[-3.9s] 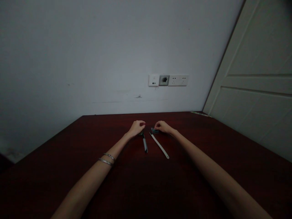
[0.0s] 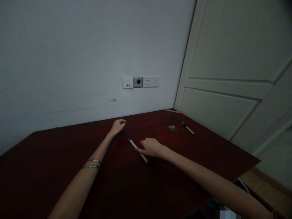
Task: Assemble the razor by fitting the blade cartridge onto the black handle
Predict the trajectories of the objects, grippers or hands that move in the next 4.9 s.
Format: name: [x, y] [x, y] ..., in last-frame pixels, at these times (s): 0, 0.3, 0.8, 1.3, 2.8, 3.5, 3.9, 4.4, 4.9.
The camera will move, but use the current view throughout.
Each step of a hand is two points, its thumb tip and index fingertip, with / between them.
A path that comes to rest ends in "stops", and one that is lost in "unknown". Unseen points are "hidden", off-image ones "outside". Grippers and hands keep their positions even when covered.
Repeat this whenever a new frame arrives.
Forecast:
white toothbrush: [138, 150] [136, 148] [159, 132] [185, 130] [186, 132] stops
left hand: [125, 123]/[127, 122] [125, 124]/[128, 123] [133, 123]/[136, 122] [164, 132]/[161, 124] [179, 132]/[175, 127] [170, 130]/[166, 122] [135, 129]/[134, 125] [117, 138]/[117, 134] [117, 138]/[117, 135]
right hand: [137, 150]/[143, 148] [138, 152]/[142, 150] [161, 135]/[164, 137] [184, 132]/[187, 133] [190, 131]/[190, 131] [175, 122]/[175, 121] [148, 127]/[148, 125] [143, 132]/[143, 129] [144, 132]/[143, 129]

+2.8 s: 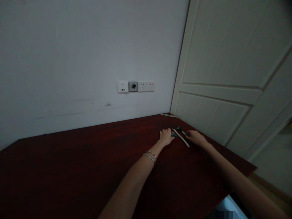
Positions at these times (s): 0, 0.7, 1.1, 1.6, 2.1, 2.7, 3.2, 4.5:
left hand: [175, 138]/[171, 133] [166, 135]/[162, 127] [130, 135]/[129, 130] [110, 145]/[110, 141] stops
right hand: [186, 136]/[187, 137] [171, 127]/[171, 126] [144, 132]/[144, 130] [138, 138]/[138, 135] [139, 138]/[139, 134] [139, 138]/[139, 135] [139, 138]/[139, 135] [180, 138]/[183, 139]

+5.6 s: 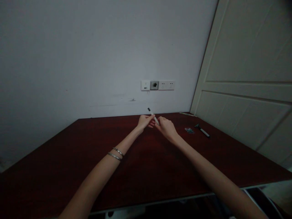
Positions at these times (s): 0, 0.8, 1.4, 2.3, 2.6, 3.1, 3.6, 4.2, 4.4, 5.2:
black and silver razor handle: [203, 131] [203, 131] [200, 129] [186, 125] [154, 130] [143, 131] stops
white toothbrush: [155, 119] [141, 132] [135, 138] stops
teal blade cartridge pack: [189, 130] [189, 130] [189, 130] [189, 130] [189, 130] [189, 130] [189, 130] [189, 130] [189, 130] [171, 126]
small dark razor head: [197, 126] [197, 126] [197, 125] [185, 119] [152, 125] [142, 127] stops
left hand: [155, 115]/[155, 121] [141, 126]/[140, 130] [137, 132]/[135, 132] [136, 133]/[132, 135] [137, 137]/[133, 138] [137, 137]/[134, 138] [137, 136]/[134, 138] [133, 128]/[131, 132] [130, 127]/[129, 132] [125, 126]/[125, 128]
right hand: [156, 123]/[158, 122] [163, 126]/[165, 126] [201, 130]/[204, 131] [186, 128]/[188, 130] [155, 133]/[156, 135] [142, 134]/[143, 133] [141, 133]/[143, 132] [186, 129]/[187, 123] [190, 132]/[189, 124] [171, 128]/[170, 121]

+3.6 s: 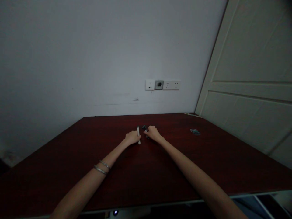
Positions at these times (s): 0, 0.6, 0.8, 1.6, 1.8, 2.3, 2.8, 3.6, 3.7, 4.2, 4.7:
teal blade cartridge pack: [195, 131] [195, 131] [194, 131] [176, 126] [160, 128] [152, 130] [152, 130] [152, 130] [152, 130] [152, 130] hidden
left hand: [141, 136]/[138, 137] [137, 128]/[135, 132] [134, 126]/[132, 131] [129, 125]/[129, 127] [129, 128]/[128, 129] [129, 130]/[128, 130] stops
right hand: [145, 132]/[147, 132] [192, 129]/[192, 124] [195, 133]/[194, 125] [176, 129]/[174, 121] [160, 131]/[159, 122] [152, 134]/[150, 125] [154, 133]/[153, 124] [168, 129]/[166, 127] [168, 129]/[166, 127] [167, 128]/[165, 126] [145, 133]/[148, 132]

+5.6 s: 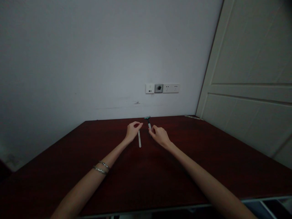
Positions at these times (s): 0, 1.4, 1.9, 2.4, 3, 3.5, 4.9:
black and silver razor handle: [150, 126] [148, 130] [148, 132] [153, 136] [152, 139] [153, 138] [150, 125]
small dark razor head: [147, 118] [146, 121] [150, 122] [149, 126] [147, 130] [145, 134] [146, 139]
left hand: [141, 124]/[141, 125] [148, 127]/[150, 127] [140, 124]/[145, 126] [144, 125]/[151, 125] [145, 125]/[152, 126] [142, 126]/[149, 128] [141, 122]/[143, 124]
right hand: [150, 129]/[153, 132] [147, 131]/[147, 130] [146, 133]/[147, 130] [151, 127]/[151, 135] [149, 129]/[150, 138] [150, 128]/[150, 136] [150, 120]/[151, 121]

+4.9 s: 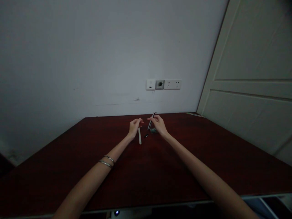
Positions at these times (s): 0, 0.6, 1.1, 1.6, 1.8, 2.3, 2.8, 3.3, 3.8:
black and silver razor handle: [151, 122] [141, 122] [134, 119] [136, 123] [137, 125] [138, 127] stops
white toothbrush: [140, 136] [140, 136] [138, 138] [148, 120] [154, 118] [150, 121] [146, 122] [152, 121] [151, 120]
left hand: [141, 119]/[143, 121] [143, 123]/[142, 122] [137, 119]/[137, 119] [139, 124]/[137, 123] [139, 128]/[139, 125] [140, 130]/[141, 126] [141, 129]/[142, 126] [142, 129]/[142, 126] [143, 128]/[142, 125]
right hand: [150, 117]/[151, 118] [144, 118]/[145, 118] [138, 132]/[141, 128] [151, 123]/[149, 120] [156, 121]/[153, 117] [153, 122]/[150, 119] [153, 123]/[149, 119] [154, 122]/[151, 119] [155, 122]/[152, 118]

